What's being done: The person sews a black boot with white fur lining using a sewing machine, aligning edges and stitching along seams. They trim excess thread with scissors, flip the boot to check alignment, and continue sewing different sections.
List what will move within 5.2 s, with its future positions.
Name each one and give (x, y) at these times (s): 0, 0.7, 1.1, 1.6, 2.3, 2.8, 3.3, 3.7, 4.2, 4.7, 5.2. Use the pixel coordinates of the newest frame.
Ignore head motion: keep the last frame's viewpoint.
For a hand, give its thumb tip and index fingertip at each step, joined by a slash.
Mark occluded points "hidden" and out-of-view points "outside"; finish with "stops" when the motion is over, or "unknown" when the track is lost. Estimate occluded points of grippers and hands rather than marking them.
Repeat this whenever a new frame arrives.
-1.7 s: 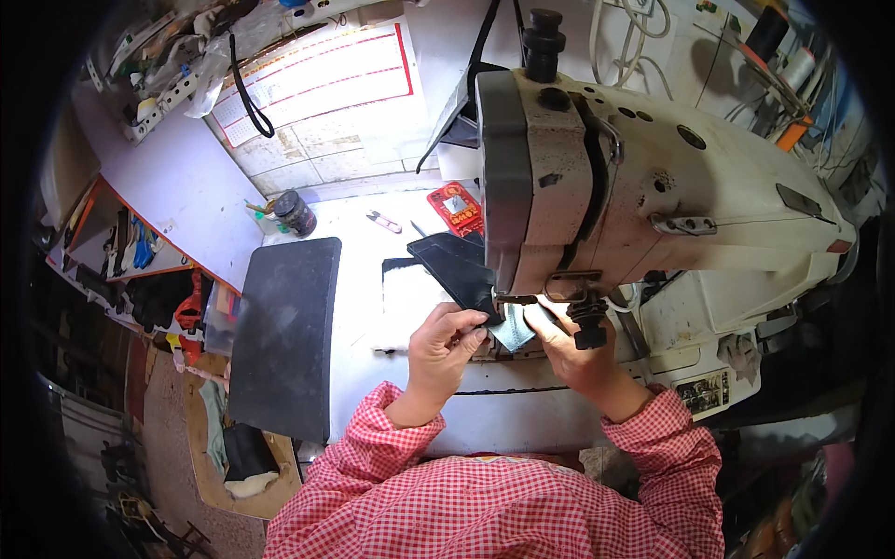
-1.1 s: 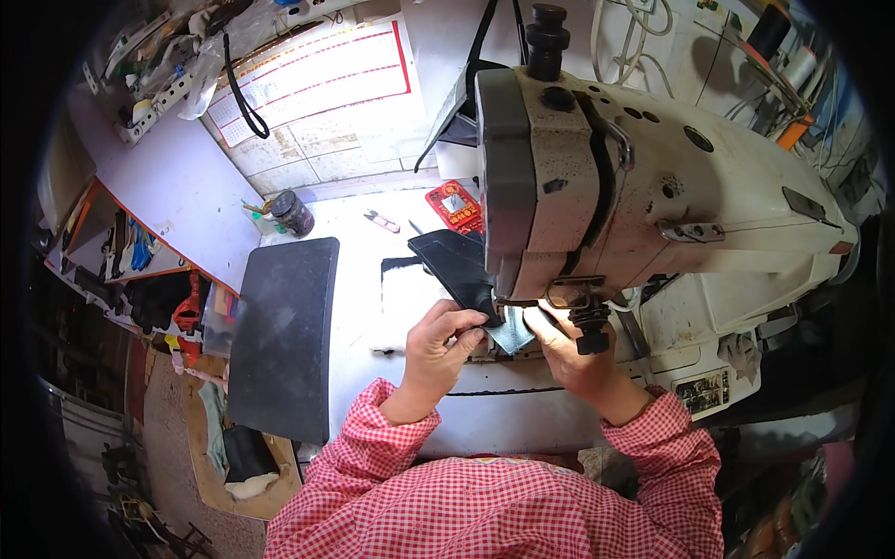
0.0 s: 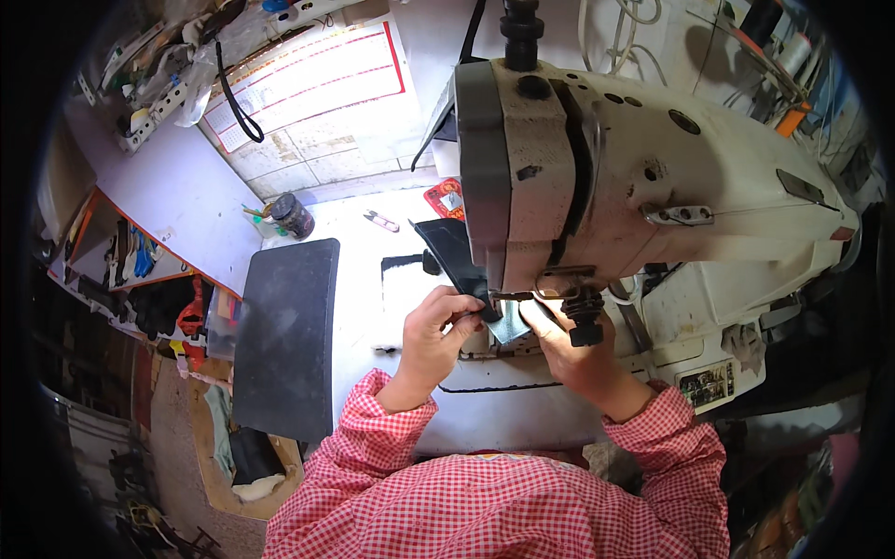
black boot upper with white fur lining: (468, 275) (467, 266) (467, 261) (467, 252) (468, 249) (461, 235) (444, 265) (445, 264) (421, 266) (417, 313) (407, 308)
pink thread snips: hidden hidden hidden hidden hidden hidden (590, 353) (590, 353) (590, 353) (601, 336) (610, 322)
left hand: (476, 321)/(476, 307) (477, 316)/(477, 301) (478, 316)/(477, 300) (474, 307)/(476, 293) (473, 301)/(476, 288) (481, 284)/(488, 266) (449, 296)/(458, 277) (454, 298)/(459, 279) (408, 295)/(409, 279) (428, 349)/(433, 334) (431, 341)/(431, 334)
right hand: (538, 332)/(542, 320) (554, 325)/(556, 313) (557, 322)/(559, 311) (552, 321)/(561, 317) (549, 322)/(557, 309) (554, 304)/(552, 292) (614, 345)/(615, 327) (867, 214)/(870, 202) (856, 241)/(857, 241) (588, 356)/(591, 331) (616, 355)/(616, 338)

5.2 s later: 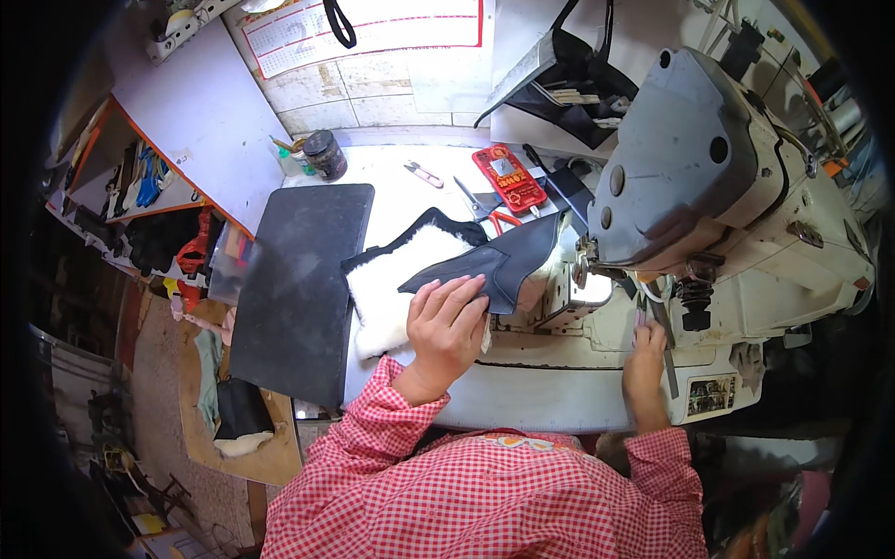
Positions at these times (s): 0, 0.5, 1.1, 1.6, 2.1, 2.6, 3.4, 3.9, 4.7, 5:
black boot upper with white fur lining: (459, 270) (463, 267) (471, 274) (467, 283) (463, 298) (462, 303) (462, 293) stops
pink thread snips: (642, 316) (641, 307) (562, 340) (534, 335) (540, 352) (542, 350) (508, 326) (493, 327) (585, 348) (584, 356)
left hand: (479, 308)/(482, 300) (477, 289)/(476, 282) (479, 306)/(476, 300) (482, 331)/(487, 324) (483, 366)/(489, 358) (495, 357)/(481, 329) (490, 325)/(485, 325) (493, 325)/(488, 324) (272, 308)/(257, 303) (496, 373)/(493, 320)
right hand: (636, 350)/(639, 333) (636, 326)/(640, 316) (548, 358)/(536, 355) (525, 338)/(527, 347) (521, 348)/(529, 351) (523, 351)/(531, 365) (528, 339)/(539, 329) (522, 331)/(527, 334) (581, 360)/(596, 345) (581, 363)/(595, 349)

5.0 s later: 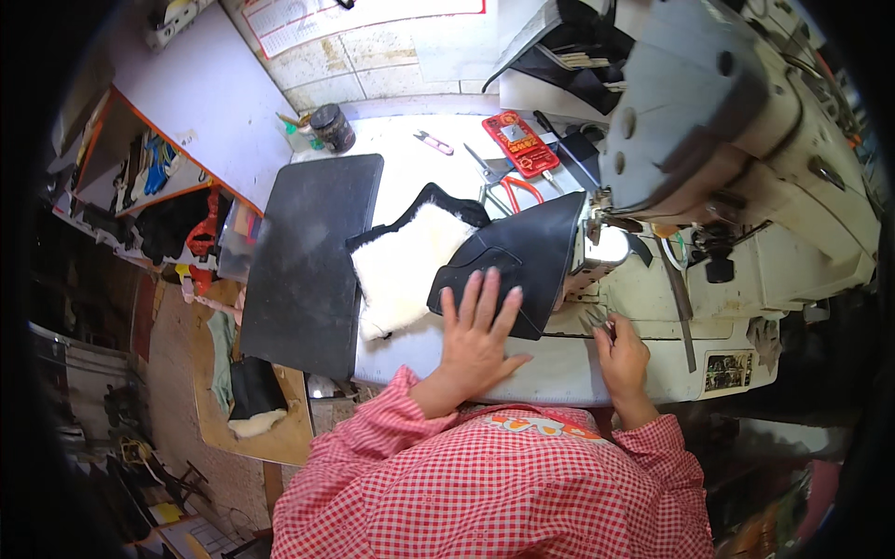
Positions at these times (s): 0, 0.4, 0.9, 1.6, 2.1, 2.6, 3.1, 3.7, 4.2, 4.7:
black boot upper with white fur lining: (473, 261) (481, 207) (447, 279) (447, 279) (419, 272) (394, 259) (396, 249) (387, 239) (398, 263) (420, 273)
pink thread snips: hidden hidden hidden hidden hidden (476, 280) (476, 280) (462, 278) (483, 267) (428, 322)
left hand: (509, 342)/(505, 285) (421, 182)/(437, 181) (414, 327)/(422, 313) (386, 297)/(391, 276) (346, 312)/(324, 282) (352, 235)/(347, 205) (369, 233)/(365, 202) (402, 299)/(407, 282) (394, 345)/(390, 341) (398, 323)/(399, 326)
right hand: (597, 332)/(611, 319) (584, 337)/(597, 324) (594, 339)/(603, 325) (492, 286)/(486, 248) (473, 292)/(463, 258) (459, 331)/(449, 292) (464, 330)/(456, 319) (475, 291)/(474, 288) (496, 287)/(500, 277) (442, 338)/(450, 326)

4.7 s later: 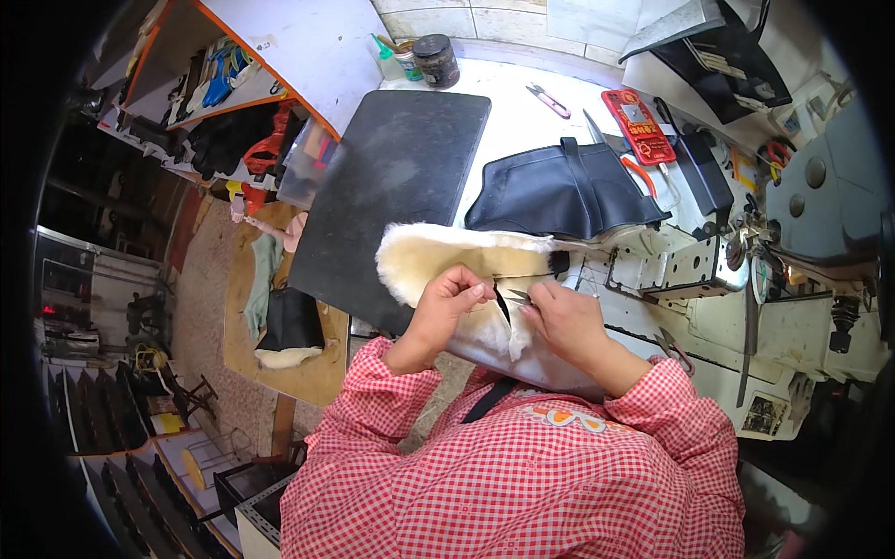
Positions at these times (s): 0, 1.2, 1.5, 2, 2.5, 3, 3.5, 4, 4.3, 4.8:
black boot upper with white fur lining: (515, 238) (513, 240) (517, 241) (516, 242) (513, 243) (513, 242) (513, 244) (512, 244) (507, 239) (419, 233)
pink thread snips: (523, 296) (517, 295) (517, 287) (572, 301) (614, 328) stops
left hand: (482, 287)/(482, 290) (489, 306)/(481, 294) (482, 280)/(482, 284) (425, 396)/(417, 387) (501, 327)/(501, 314) (486, 316)/(490, 295) (496, 327)/(501, 297) (491, 365)/(490, 346) (502, 337)/(519, 332) (431, 299)/(418, 278)
right hand: (524, 313)/(536, 302) (524, 308)/(532, 302) (522, 306)/(534, 298) (570, 316)/(580, 302) (535, 353)/(533, 329) (561, 290)/(551, 288) (532, 357)/(529, 335) (546, 342)/(539, 320) (541, 245)/(531, 227) (502, 173)/(501, 170)

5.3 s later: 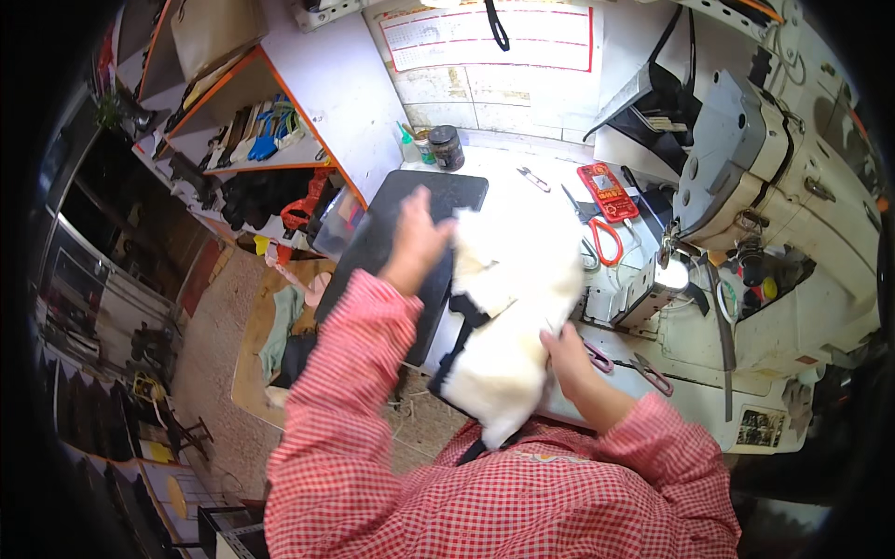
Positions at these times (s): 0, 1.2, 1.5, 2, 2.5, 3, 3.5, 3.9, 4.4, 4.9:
black boot upper with white fur lining: (510, 314) (508, 323) (509, 328) (474, 343) (491, 347) stops
left hand: (455, 225)/(430, 192) (447, 378)/(427, 362) (441, 382)/(418, 363) (367, 305)/(374, 294) (503, 305)/(501, 279) (507, 314)/(500, 286) stops
right hand: (540, 329)/(544, 313) (521, 260)/(525, 238) (532, 261)/(527, 252) (551, 299)/(547, 291) (524, 329)/(522, 314) (539, 262)/(542, 261) (536, 262)/(534, 256) (541, 251)/(538, 241) (535, 267)/(531, 259) (541, 249)/(541, 244)

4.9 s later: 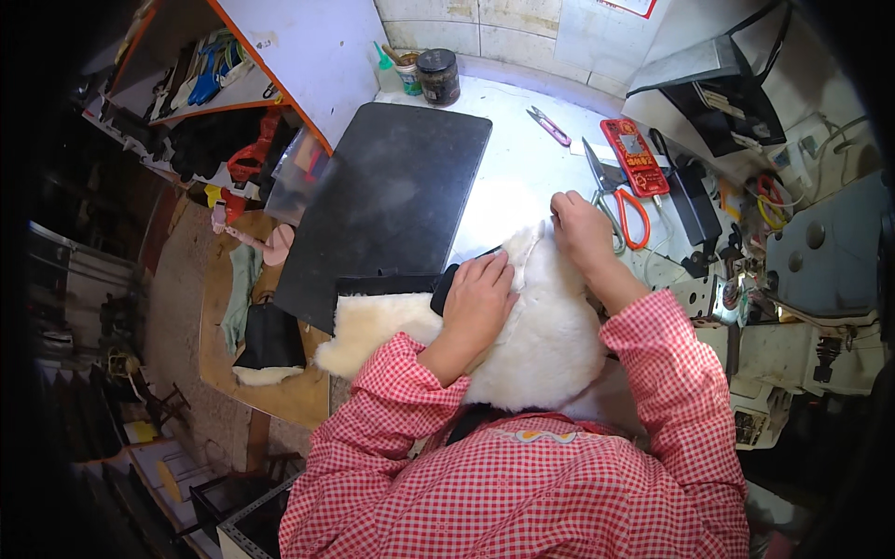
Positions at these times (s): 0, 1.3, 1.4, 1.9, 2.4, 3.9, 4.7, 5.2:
right hand: (555, 217)/(555, 211) (524, 260)/(525, 257) (578, 188)/(579, 169) (534, 273)/(536, 267) (534, 252)/(540, 247) (534, 255)/(536, 255) (543, 239)/(544, 239) (591, 164)/(595, 156)

